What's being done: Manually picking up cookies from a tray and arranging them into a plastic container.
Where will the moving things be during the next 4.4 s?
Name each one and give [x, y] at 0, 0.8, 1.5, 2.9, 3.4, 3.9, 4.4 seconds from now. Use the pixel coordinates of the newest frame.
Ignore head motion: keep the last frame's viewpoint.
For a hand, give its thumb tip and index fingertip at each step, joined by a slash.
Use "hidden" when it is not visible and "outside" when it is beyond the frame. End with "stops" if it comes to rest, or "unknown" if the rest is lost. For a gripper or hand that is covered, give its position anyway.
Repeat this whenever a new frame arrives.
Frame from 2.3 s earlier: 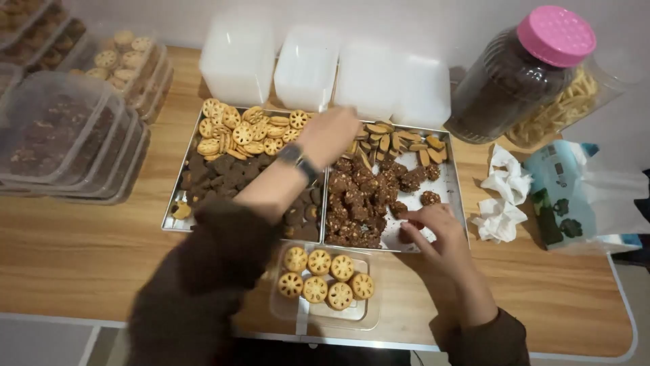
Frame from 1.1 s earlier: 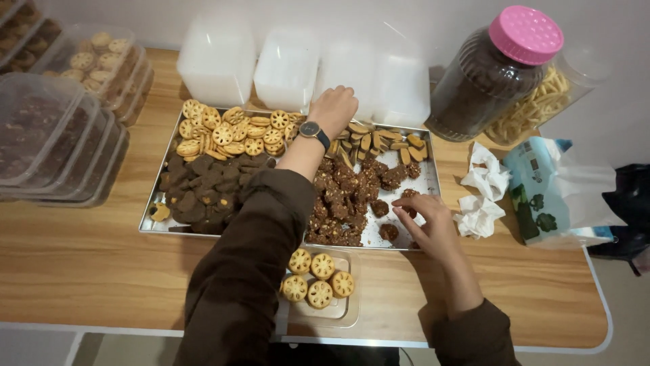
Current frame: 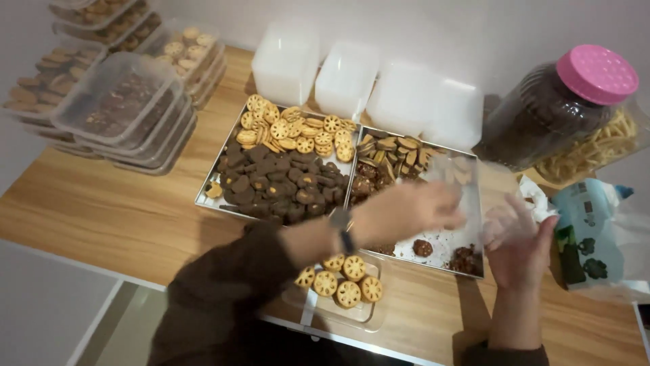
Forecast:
clear plastic lid: [479, 195] [397, 286] [353, 298] [370, 283] [365, 277] [364, 283] [358, 292]
clear container filled with round yellow cookies: [337, 286] [341, 281] [361, 297] [374, 288] [369, 294] [366, 307] [364, 307]
left hand: [462, 221]/[455, 211] [306, 281]/[299, 239] [317, 298]/[314, 255] [367, 307]/[370, 270] [359, 290]/[367, 266] [369, 336]/[366, 271] [374, 351]/[367, 262]
right hand: [555, 218]/[505, 198] [447, 276]/[443, 250] [405, 295]/[412, 264] [367, 314]/[383, 265] [365, 291]/[366, 269] [340, 326]/[368, 269] [352, 316]/[385, 264]

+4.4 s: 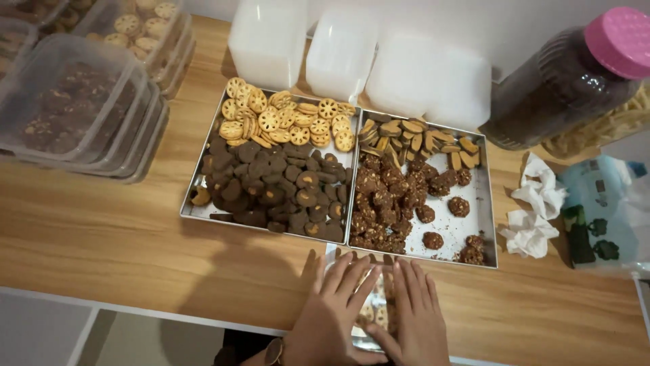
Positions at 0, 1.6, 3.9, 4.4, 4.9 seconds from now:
clear plastic lid: [373, 303] [358, 332] [110, 11] stops
clear container filled with round yellow cookies: [373, 306] [358, 335] [111, 19] stops
clear plastic container: hidden hidden [267, 22] [274, 31] [472, 275]
left hand: [390, 357]/[379, 267] [314, 354]/[340, 325] [265, 54]/[266, 59] [269, 26]/[271, 29] [441, 343]/[437, 328]
right hand: [365, 324]/[396, 265] [399, 350]/[408, 296] unknown

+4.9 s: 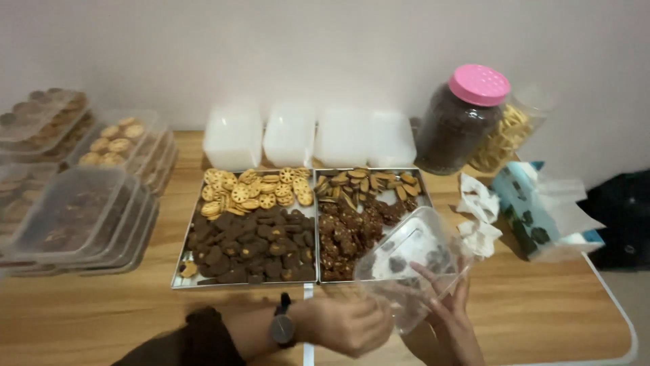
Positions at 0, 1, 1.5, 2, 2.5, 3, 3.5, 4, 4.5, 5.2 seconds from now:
clear plastic container: [411, 268] [391, 318] [405, 324] [383, 317] [333, 296] [344, 327] [339, 323] [334, 321] stops
crumpled white tissue: [477, 239] [480, 239] [427, 278] [404, 293] [497, 263] [491, 266] stops
left hand: [388, 325]/[387, 316] [365, 305]/[396, 260] [407, 316]/[428, 306] [380, 314]/[382, 252] [285, 283]/[323, 241] [308, 354]/[267, 276] [231, 281]/[229, 265] outside [240, 173]/[245, 179] [219, 175]/[218, 173]
right hand: [422, 295]/[464, 258] [465, 251]/[465, 238] [425, 281]/[428, 273] [389, 346]/[380, 328] [489, 283]/[487, 273] [390, 333]/[388, 342] [378, 331]/[377, 329] [414, 276]/[405, 252] [406, 251]/[398, 230] [391, 250]/[386, 231]

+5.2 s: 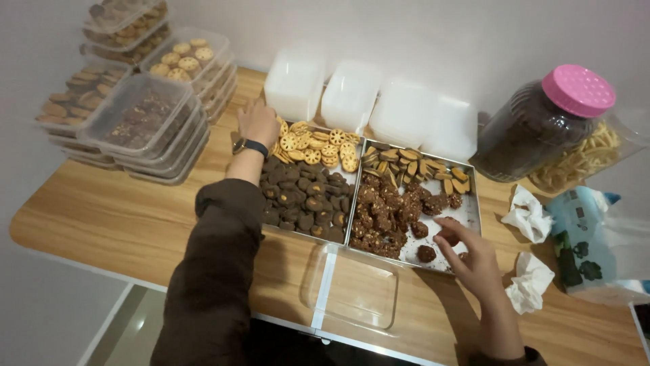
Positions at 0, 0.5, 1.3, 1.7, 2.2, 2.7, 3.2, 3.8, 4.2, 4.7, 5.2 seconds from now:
round yellow wheel-pattern cookie: hidden [333, 143] [408, 241] [407, 240] [397, 237] [389, 236] [387, 235] [385, 241] [386, 238] stops
round yellow wheel-pattern cookie: hidden hidden hidden hidden [376, 214] [386, 233] [386, 233] [389, 243] stops
left hand: [273, 121]/[272, 119] [337, 148]/[340, 144] [292, 126]/[294, 117] [298, 145]/[301, 132] [368, 213]/[388, 203] [375, 230]/[392, 220] [375, 224]/[390, 219] [378, 244]/[395, 223] [379, 244]/[393, 223] stops
right hand: [434, 239]/[434, 220] [427, 242]/[431, 224] [415, 250]/[418, 242] [413, 249]/[417, 242] [408, 244]/[408, 228] [397, 245]/[400, 231] [394, 245]/[396, 230] [397, 246]/[396, 239] [399, 256]/[403, 248] [393, 255]/[395, 249] [399, 245]/[398, 230]

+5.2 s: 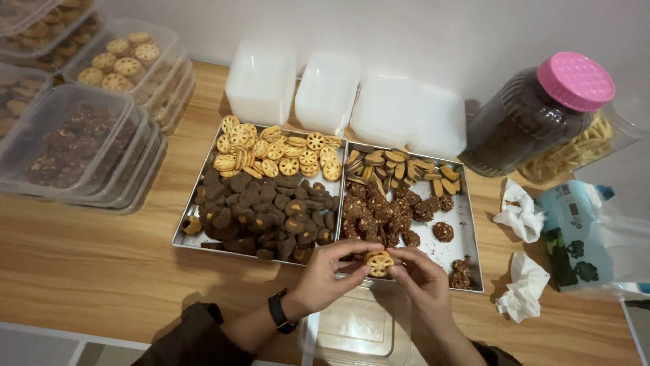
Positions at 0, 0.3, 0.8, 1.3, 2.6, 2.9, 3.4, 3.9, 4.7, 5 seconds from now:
round yellow wheel-pattern cookie: [379, 264] [376, 267] [376, 269] [374, 267] [362, 274] [356, 282] [329, 289] stops
left hand: [369, 270]/[381, 245] [371, 271]/[377, 249] [373, 272]/[376, 255] [374, 274]/[377, 258] [359, 277]/[366, 264] [351, 289]/[358, 262] [330, 251]/[337, 225] [322, 231]/[326, 215] [255, 135]/[250, 132] [273, 126]/[262, 130]
right hand: [390, 271]/[388, 252] [389, 274]/[386, 255] [384, 276]/[384, 258] [381, 280]/[381, 260] [361, 283]/[372, 276] [365, 296]/[368, 289] [336, 303]/[331, 295] [336, 314]/[330, 300] [373, 283]/[372, 275] [374, 281]/[373, 274]

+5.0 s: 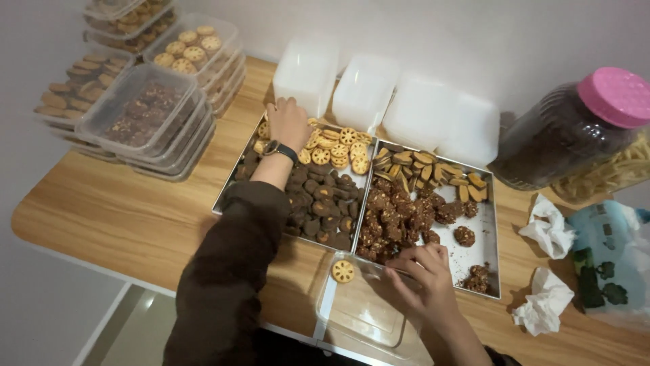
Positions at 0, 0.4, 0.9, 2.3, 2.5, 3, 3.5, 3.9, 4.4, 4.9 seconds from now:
round yellow wheel-pattern cookie: hidden [328, 154] [392, 257] [349, 272] [349, 270] [345, 272] stops
left hand: [309, 121]/[298, 123] [351, 152]/[344, 148] [384, 257]/[384, 248] [325, 184]/[322, 176] [326, 186]/[323, 177] [329, 188]/[327, 181] stops
right hand: [389, 271]/[389, 263] [406, 267]/[404, 261] [402, 271]/[402, 254] [348, 288]/[356, 278] [349, 288]/[357, 281] [349, 287]/[354, 280] [348, 285]/[353, 280] [347, 284]/[348, 279] [343, 299]/[345, 288] [343, 299]/[344, 287]

